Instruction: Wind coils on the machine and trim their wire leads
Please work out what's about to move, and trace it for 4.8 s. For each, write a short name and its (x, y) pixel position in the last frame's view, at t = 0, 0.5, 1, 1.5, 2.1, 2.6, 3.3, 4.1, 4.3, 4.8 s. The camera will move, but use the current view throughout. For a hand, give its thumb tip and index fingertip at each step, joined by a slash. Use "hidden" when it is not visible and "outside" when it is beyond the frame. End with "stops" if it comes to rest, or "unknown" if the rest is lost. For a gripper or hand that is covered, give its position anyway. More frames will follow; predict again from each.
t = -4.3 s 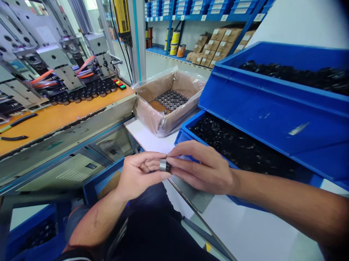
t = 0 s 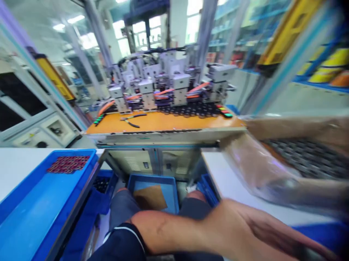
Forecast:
steel stator core: hidden hidden (319, 258) (336, 256) outside (340, 254) hidden hidden hidden hidden
black plastic insulator cap: hidden hidden (323, 253) (339, 250) outside (346, 251) hidden hidden hidden hidden

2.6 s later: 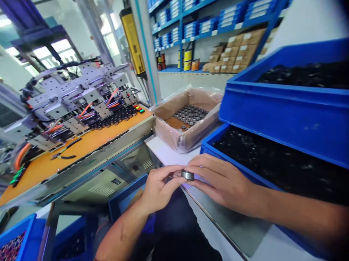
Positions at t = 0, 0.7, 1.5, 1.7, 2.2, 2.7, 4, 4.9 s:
steel stator core: hidden hidden hidden hidden (169, 137) (170, 187) (179, 192) (179, 192)
left hand: (188, 181)/(188, 171) (104, 128)/(102, 131) (196, 131)/(192, 129) unknown
right hand: (191, 179)/(183, 174) (219, 149)/(216, 144) (259, 159)/(241, 165) (254, 153)/(237, 160) (227, 146)/(226, 149) (181, 185)/(178, 185) (188, 197)/(182, 190) (187, 196)/(183, 193)

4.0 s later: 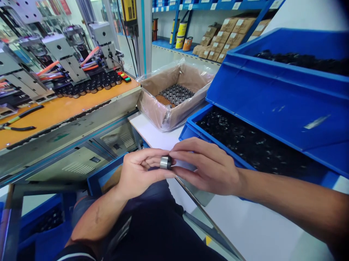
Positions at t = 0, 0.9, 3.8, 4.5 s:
steel stator core: (165, 162) (164, 162) (138, 155) (159, 162)
black plastic insulator cap: (170, 162) (168, 164) (134, 155) hidden
left hand: (178, 181)/(170, 153) (176, 179)/(169, 152) (148, 167)/(145, 147) (169, 176)/(163, 152)

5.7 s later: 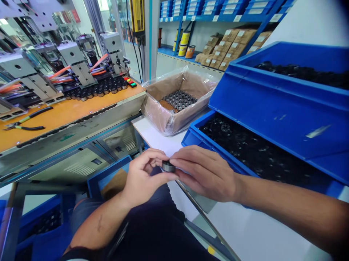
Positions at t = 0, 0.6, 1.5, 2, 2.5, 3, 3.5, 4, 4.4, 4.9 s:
black-handled wire cutters: (23, 124) (23, 124) (23, 124) (23, 124) (23, 124) (19, 131) outside outside outside outside
left hand: (179, 178)/(170, 159) (170, 173)/(173, 162) (103, 121)/(102, 117) (83, 195)/(81, 190) (85, 196)/(85, 191) (13, 166)/(24, 161) outside outside outside/(5, 141) outside

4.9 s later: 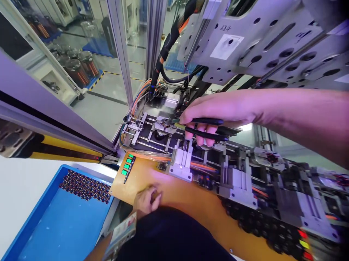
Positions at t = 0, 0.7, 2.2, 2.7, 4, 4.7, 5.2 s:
black-handled wire cutters: (188, 125) (183, 124) (256, 142) (295, 140) outside outside outside
left hand: (158, 194)/(158, 189) (158, 193)/(159, 188) (159, 192)/(157, 188) (158, 192)/(157, 185) (161, 191)/(157, 181) unknown
right hand: (178, 123)/(183, 133) (175, 124)/(180, 137) (250, 136)/(258, 155) (293, 139)/(280, 152) outside outside outside

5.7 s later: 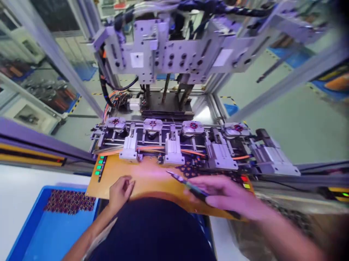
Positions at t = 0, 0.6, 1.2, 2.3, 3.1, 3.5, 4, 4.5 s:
black-handled wire cutters: (191, 186) (154, 181) (155, 179) stops
copper-wound stator: (116, 122) (116, 122) (114, 125) (119, 179) (122, 174) stops
copper-wound stator: (153, 123) (153, 123) (150, 124) (132, 181) (132, 175) stops
copper-wound stator: (193, 125) (193, 125) (193, 125) (193, 125) (190, 122) (192, 122) (125, 176) (121, 183)
copper-wound stator: (238, 128) (238, 128) (238, 128) (238, 128) (235, 127) (237, 126) (201, 172) (129, 182)
left hand: (133, 183)/(131, 179) (135, 192)/(137, 189) (113, 130)/(114, 126) (121, 183)/(123, 183) (190, 130)/(192, 125) (193, 131)/(194, 124) (125, 183)/(128, 180) (119, 190)/(118, 187)
right hand: (201, 200)/(183, 181) (160, 188)/(164, 193) (151, 131)/(149, 128) (128, 189)/(131, 187) (233, 134)/(232, 127) (234, 135)/(231, 128) (206, 178)/(201, 177) (154, 188)/(153, 185)

